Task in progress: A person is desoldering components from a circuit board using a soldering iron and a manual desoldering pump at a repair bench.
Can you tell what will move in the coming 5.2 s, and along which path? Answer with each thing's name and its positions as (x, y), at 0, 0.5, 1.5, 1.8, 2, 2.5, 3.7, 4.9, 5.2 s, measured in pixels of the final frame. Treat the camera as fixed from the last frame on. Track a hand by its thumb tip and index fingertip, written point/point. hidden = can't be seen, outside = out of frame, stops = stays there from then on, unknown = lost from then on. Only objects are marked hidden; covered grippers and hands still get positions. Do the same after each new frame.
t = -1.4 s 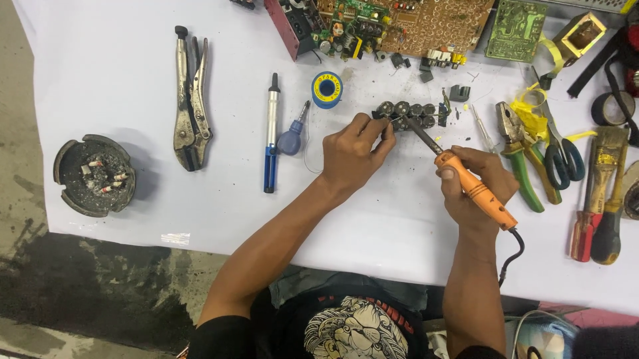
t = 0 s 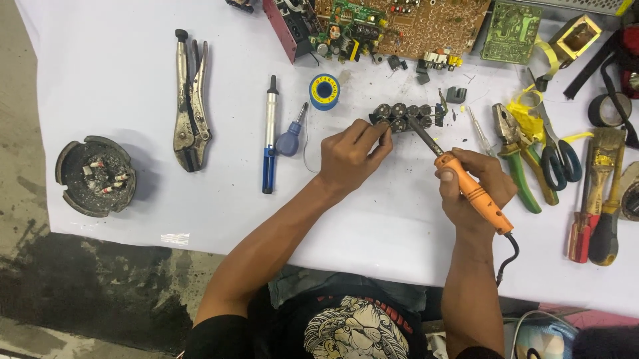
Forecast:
orange soldering iron: (463, 177) (464, 171) (446, 165) (450, 161) (452, 159) (476, 172) (459, 174) stops
thin solder wire: (390, 124) (393, 124) (403, 162) (405, 163) (407, 163) (388, 125) stops
left hand: (388, 128)/(383, 129) (392, 130)/(388, 128) (397, 162)/(399, 162) (399, 163)/(402, 162) (399, 162)/(403, 161) (386, 132)/(382, 127) (383, 121)/(379, 124) stops
right hand: (449, 167)/(459, 153) (448, 166)/(459, 145) (418, 165)/(444, 144) (422, 164)/(447, 143) (426, 162)/(449, 140) (468, 171)/(474, 149) (446, 165)/(460, 151) stops

